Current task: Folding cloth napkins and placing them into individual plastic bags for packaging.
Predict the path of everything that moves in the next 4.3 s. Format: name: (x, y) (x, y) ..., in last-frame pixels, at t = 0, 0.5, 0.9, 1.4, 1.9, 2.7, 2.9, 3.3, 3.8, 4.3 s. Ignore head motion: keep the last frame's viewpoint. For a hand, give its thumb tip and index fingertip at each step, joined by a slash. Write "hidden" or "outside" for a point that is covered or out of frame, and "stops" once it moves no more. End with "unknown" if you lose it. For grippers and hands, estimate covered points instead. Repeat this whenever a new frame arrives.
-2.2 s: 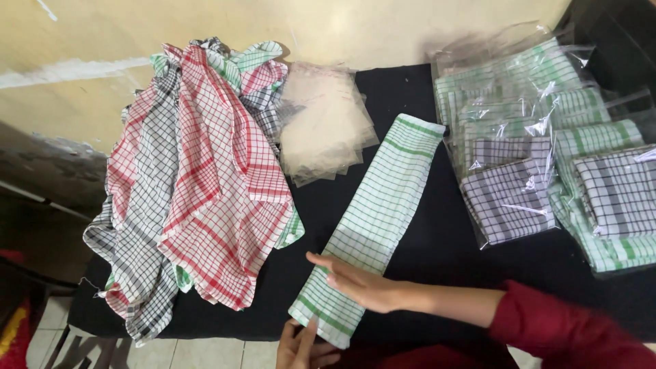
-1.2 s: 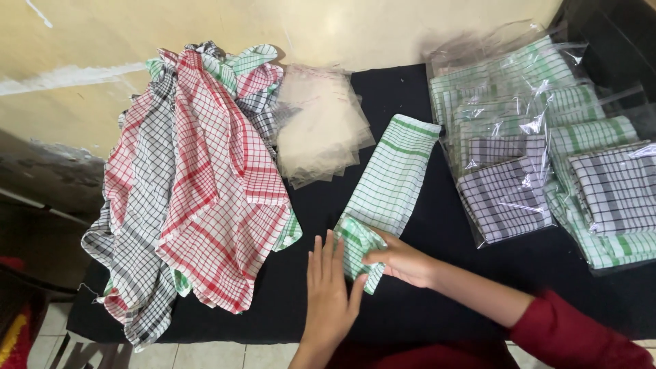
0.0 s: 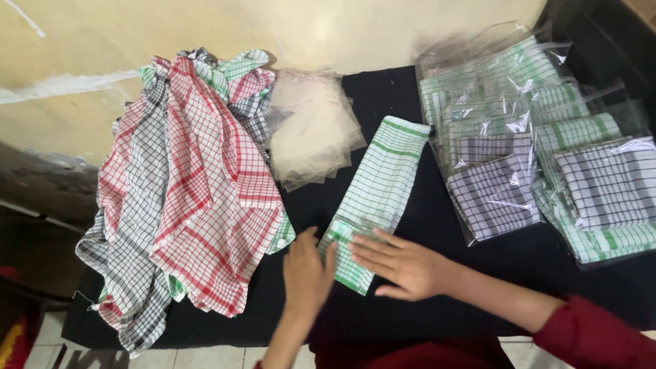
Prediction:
green and white checked cloth napkin: (376, 205) (367, 213) (362, 210) (367, 189) (369, 188) (369, 187) (369, 188) (368, 216) (369, 192) (369, 193)
left hand: (336, 245)/(320, 233) (323, 259)/(339, 282) (316, 245)/(336, 263) (346, 209)/(347, 204) (367, 221)/(367, 195) (340, 202)/(334, 186) (346, 203)/(339, 206) (339, 234)/(353, 241) (353, 183)/(355, 185) (343, 196)/(335, 193)
right hand: (371, 292)/(351, 256) (370, 315)/(343, 259) (367, 265)/(346, 247) (368, 206)/(363, 211) (384, 204)/(382, 202) (386, 211)/(372, 187) (407, 221)/(375, 193) (392, 246)/(368, 222) (377, 176)/(369, 195) (380, 186)/(383, 179)

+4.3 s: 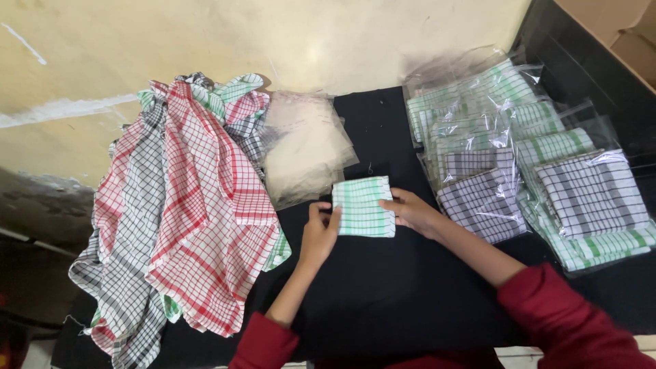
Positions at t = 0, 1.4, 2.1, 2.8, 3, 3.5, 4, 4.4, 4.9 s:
green and white checked cloth napkin: (364, 207) (362, 217) (362, 214) (363, 211) (363, 211) (363, 211) (363, 211) (364, 212) (374, 186)
clear plastic bag: hidden hidden (304, 161) (398, 202) (391, 196) (371, 213) (368, 255) (372, 265) (377, 258)
left hand: (339, 211)/(330, 208) (348, 210)/(343, 192) (329, 193)/(332, 190) (406, 250)/(408, 230) (384, 228)/(383, 195) (337, 217)/(356, 175) (358, 216)/(372, 216) (367, 234)/(376, 233) (366, 228)/(377, 226)
right hand: (374, 201)/(377, 194) (367, 221)/(357, 194) (390, 183)/(380, 181) (404, 176)/(400, 173) (399, 179)/(389, 171) (378, 218)/(356, 203) (376, 171)/(369, 168) (349, 201)/(346, 189) (365, 189)/(359, 180)

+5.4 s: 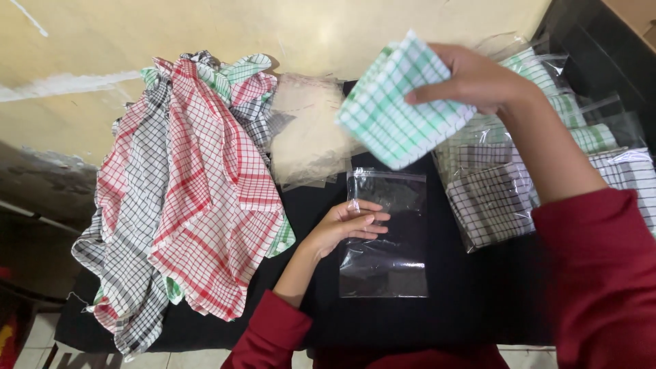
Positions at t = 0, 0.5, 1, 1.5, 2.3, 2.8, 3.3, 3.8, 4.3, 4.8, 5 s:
green and white checked cloth napkin: (405, 100) (382, 160) (384, 162) (392, 166) (390, 177) (390, 168) (385, 166) (366, 163) (367, 176) (371, 175) (360, 164)
clear plastic bag: (384, 235) (388, 237) (390, 227) (382, 224) (375, 211) (381, 184) (384, 158) (370, 150) (370, 159) (372, 159) (363, 150)
left hand: (372, 220)/(381, 210) (374, 220)/(383, 204) (362, 202)/(371, 190) (355, 195)/(372, 188) (368, 198)/(372, 178) (367, 169)/(371, 148) (379, 151)/(380, 127) (360, 133)/(367, 105) (348, 131)/(356, 105) (346, 140)/(354, 129) (334, 134)/(338, 123)
right hand: (409, 103)/(395, 82) (377, 157)/(371, 139) (381, 155)/(379, 143) (393, 156)/(385, 133) (381, 170)/(361, 153) (383, 145)/(371, 123) (389, 142)/(376, 119) (388, 148)/(385, 138) (395, 136)/(398, 140) (390, 130)/(389, 123) (414, 158)/(430, 131)

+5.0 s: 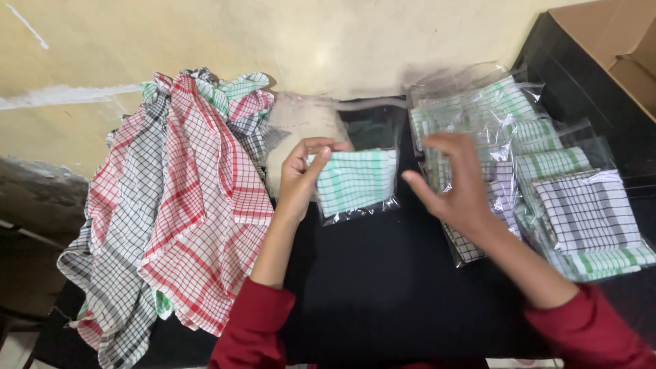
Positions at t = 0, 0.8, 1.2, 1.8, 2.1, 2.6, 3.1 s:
green and white checked cloth napkin: (355, 180) (361, 188) (379, 190) (369, 193) (374, 234) (362, 238) (361, 242)
clear plastic bag: (357, 167) (364, 170) (377, 167) (372, 175) (374, 213) (362, 222) (362, 224)
left hand: (330, 152)/(334, 141) (335, 158)/(336, 144) (353, 179)/(343, 140) (349, 172)/(343, 174) (343, 187)/(335, 190) (361, 227)/(350, 204) (368, 240)/(348, 211)
right hand: (406, 176)/(420, 150) (404, 188)/(404, 156) (410, 152)/(409, 148) (401, 175)/(400, 170) (394, 184)/(393, 182) (367, 234)/(370, 202) (364, 244)/(367, 212)

